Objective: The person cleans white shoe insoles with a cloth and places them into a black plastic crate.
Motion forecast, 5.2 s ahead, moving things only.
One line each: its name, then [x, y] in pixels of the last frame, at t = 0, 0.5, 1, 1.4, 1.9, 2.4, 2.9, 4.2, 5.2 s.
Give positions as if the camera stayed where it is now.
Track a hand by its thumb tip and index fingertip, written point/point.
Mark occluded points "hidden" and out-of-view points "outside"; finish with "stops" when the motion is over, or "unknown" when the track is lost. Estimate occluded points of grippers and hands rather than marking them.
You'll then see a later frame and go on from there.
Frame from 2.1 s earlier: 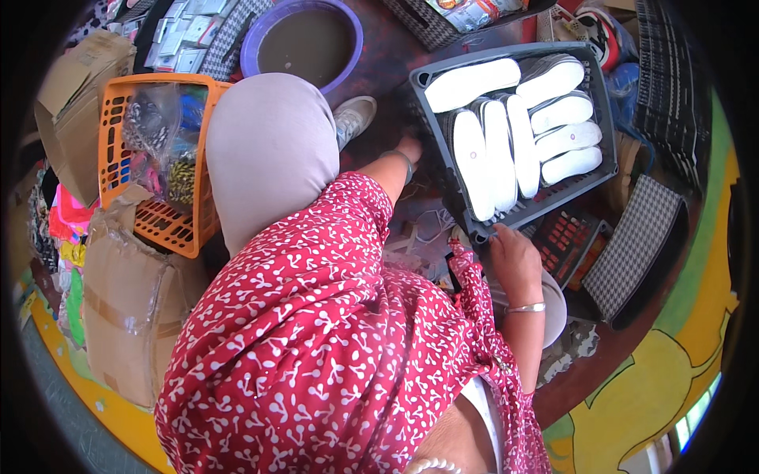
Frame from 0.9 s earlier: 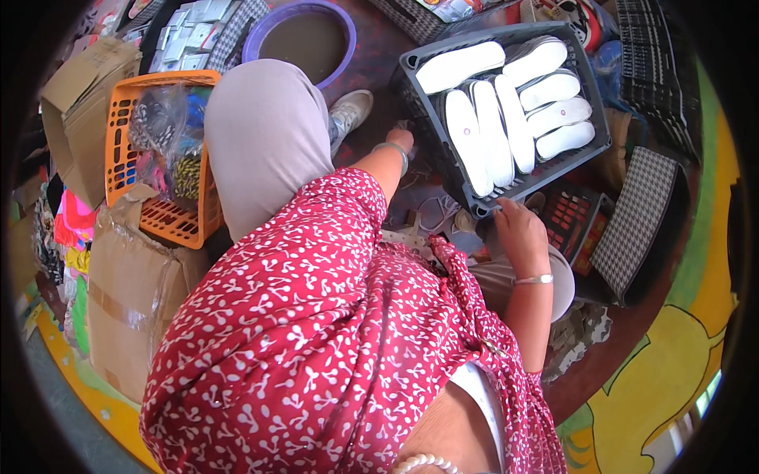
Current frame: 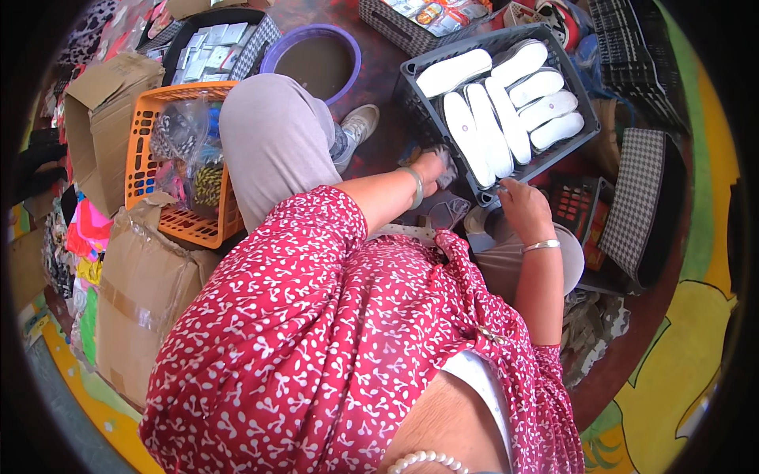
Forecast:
small gray cloth: [445, 168] [365, 112] [383, 128] [432, 160] [399, 206] [400, 184] [398, 235] [363, 141] hidden
left hand: [445, 165]/[455, 156] [374, 115]/[382, 109] [406, 126]/[411, 118] [437, 159]/[448, 148] [407, 212]/[414, 189] [403, 214]/[408, 194] [399, 216]/[408, 230] [210, 117]/[221, 96] [186, 101]/[202, 82]
right hand: [502, 193]/[505, 186] [477, 213]/[484, 201] [480, 199]/[482, 187] [502, 198]/[505, 188] [454, 262]/[463, 256] [442, 241]/[450, 234] [384, 239]/[390, 213] [371, 164]/[372, 146] [339, 122]/[341, 106]

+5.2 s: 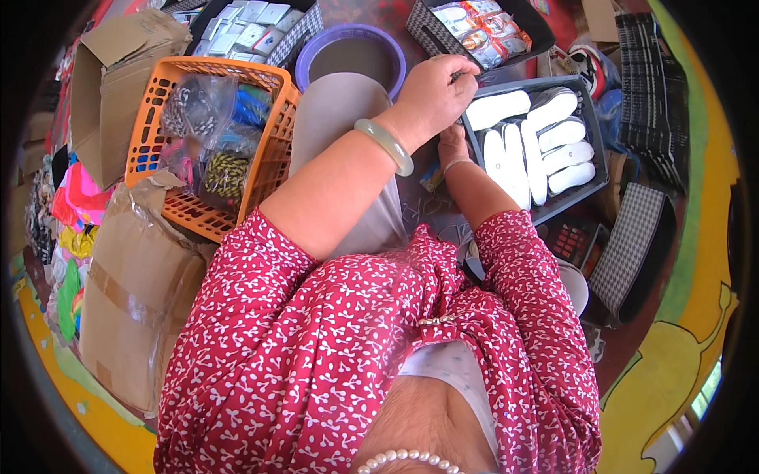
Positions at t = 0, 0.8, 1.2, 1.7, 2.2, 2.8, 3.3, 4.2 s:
small gray cloth: hidden [448, 137] [449, 136] [451, 134] [447, 134] [457, 186] [417, 207] [464, 225]
left hand: [469, 76]/[473, 72] [467, 85]/[470, 78] [477, 79]/[481, 73] [472, 83]/[472, 76] [471, 80]/[472, 75] [481, 90]/[485, 86] [455, 86]/[458, 84] [453, 86]/[456, 85]
right hand: [448, 139]/[450, 128] [448, 157]/[451, 148] [450, 144]/[453, 132] [452, 164]/[458, 156] [447, 159]/[452, 150] [459, 203]/[462, 198] [421, 213]/[423, 209] [458, 246]/[463, 240]

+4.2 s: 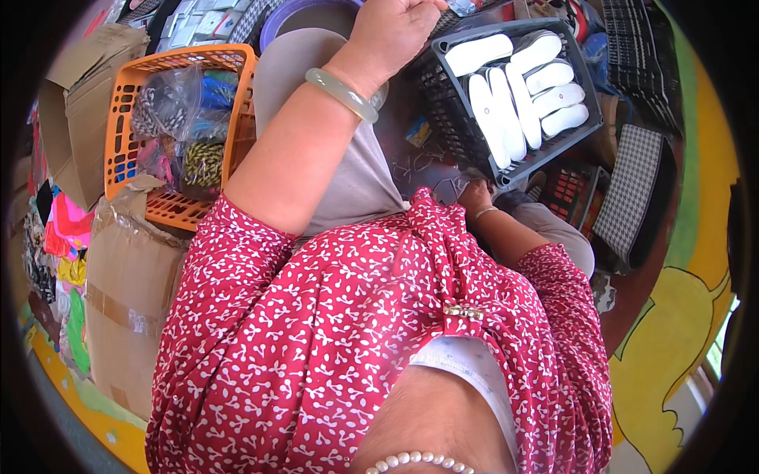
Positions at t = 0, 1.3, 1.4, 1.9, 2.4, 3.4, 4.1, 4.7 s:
small gray cloth: [466, 180] [475, 155] [474, 161] [465, 138] [449, 137] [462, 131] [459, 138] [457, 139]
left hand: [433, 6]/[438, 7] [495, 40]/[500, 36] [486, 33]/[491, 30] [501, 64]/[509, 61] [459, 24]/[462, 24] [460, 27]/[464, 27] [455, 28]/[460, 26] [443, 25]/[444, 25]
right hand: [462, 203]/[467, 197] [473, 179]/[476, 172] [472, 189]/[476, 186] [462, 159]/[466, 155] [447, 175]/[450, 168] [459, 167]/[464, 153] [452, 166]/[457, 151] [459, 172]/[460, 154]

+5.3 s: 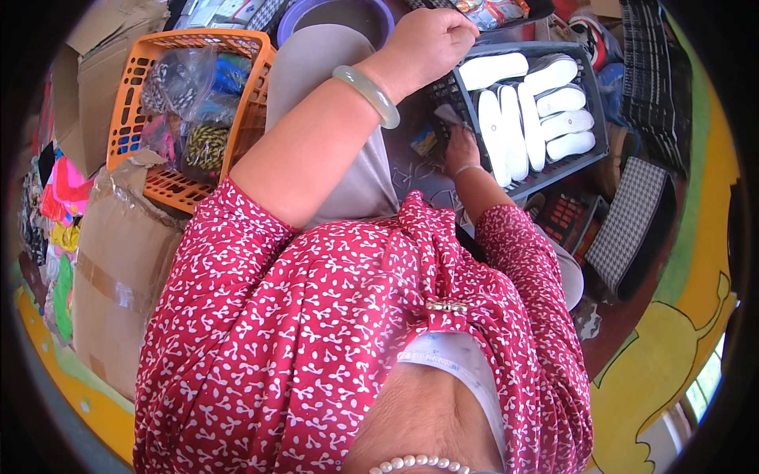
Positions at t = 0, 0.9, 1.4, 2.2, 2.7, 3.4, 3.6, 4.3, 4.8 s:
black plastic crate of white insoles: [530, 118] [530, 118] [530, 118] [609, 119] [593, 101] [618, 117] [606, 116] [606, 126] [603, 131]
small gray cloth: [449, 116] [506, 188] [602, 156] [562, 179] [549, 169] [602, 184] [596, 185] [585, 209] [564, 228]
left hand: [469, 29]/[471, 30] [454, 19]/[459, 21] [541, 101]/[517, 97] [520, 62]/[509, 61] [497, 21]/[488, 22] [519, 39]/[505, 40] [495, 43]/[483, 37] [509, 36]/[504, 31] [553, 41]/[550, 35]
right hand: [454, 148]/[454, 135] [512, 182]/[508, 179] [614, 139]/[606, 149] [574, 175]/[570, 177] [566, 168]/[555, 169] [611, 166]/[609, 171] [610, 168]/[607, 171] [601, 194]/[599, 199] [582, 216]/[577, 222]

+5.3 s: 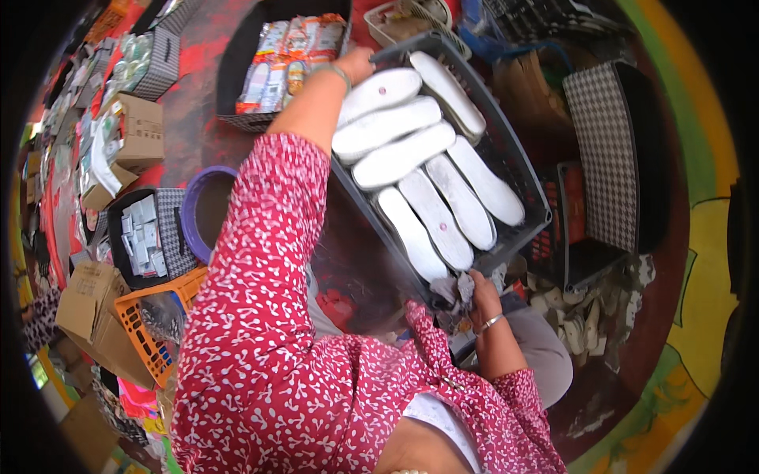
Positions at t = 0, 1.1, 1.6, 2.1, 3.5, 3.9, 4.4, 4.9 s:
black plastic crate of white insoles: [429, 168] [370, 288] [370, 288] [361, 262] [415, 235] [268, 291] stops
small gray cloth: [454, 292] [423, 325] [360, 337] [381, 328] [401, 329] [338, 299] [261, 278] [286, 284]
left hand: [378, 67]/[376, 61] [253, 249]/[273, 237] [162, 317]/[173, 293] [292, 242]/[281, 231] [312, 199]/[300, 175] [123, 286]/[133, 266] [118, 287]/[128, 275] [109, 273]/[119, 262]
right hand: [469, 271]/[462, 276] [439, 307]/[428, 308] [363, 336]/[356, 331] [385, 336]/[387, 327] [415, 339]/[412, 327] [344, 307]/[340, 293] [267, 279]/[261, 267] [276, 277]/[277, 273]

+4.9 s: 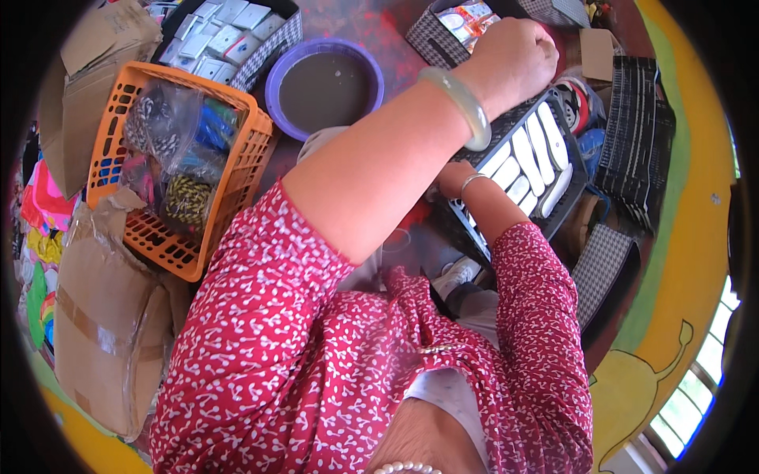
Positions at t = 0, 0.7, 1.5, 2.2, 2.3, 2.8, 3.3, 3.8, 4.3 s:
small gray cloth: [434, 190] hidden hidden hidden hidden hidden hidden [487, 176] [448, 225]
left hand: [545, 46]/[545, 57] [593, 103]/[587, 105] [541, 93]/[534, 94] [527, 76]/[518, 80] [524, 72]/[515, 78] [519, 68]/[508, 76] [573, 95]/[561, 98] [588, 114]/[575, 116] [566, 113]/[551, 110]
right hand: [433, 177]/[428, 174] [549, 103]/[551, 101] [446, 99]/[444, 96] [435, 95]/[434, 93] [431, 94]/[430, 92] [420, 102]/[420, 100] [429, 203]/[428, 202] [491, 182]/[486, 177] [467, 239]/[456, 229]

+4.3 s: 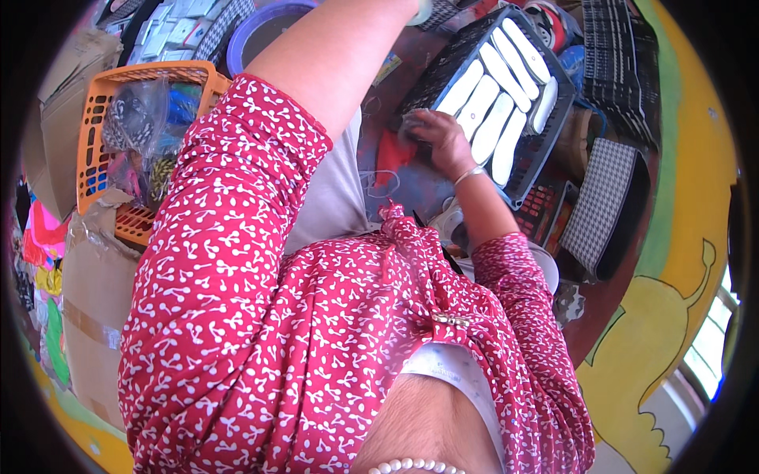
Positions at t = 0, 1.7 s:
small gray cloth: [410, 126] [481, 186]
right hand: [437, 138]/[420, 128] [491, 177]/[494, 173]

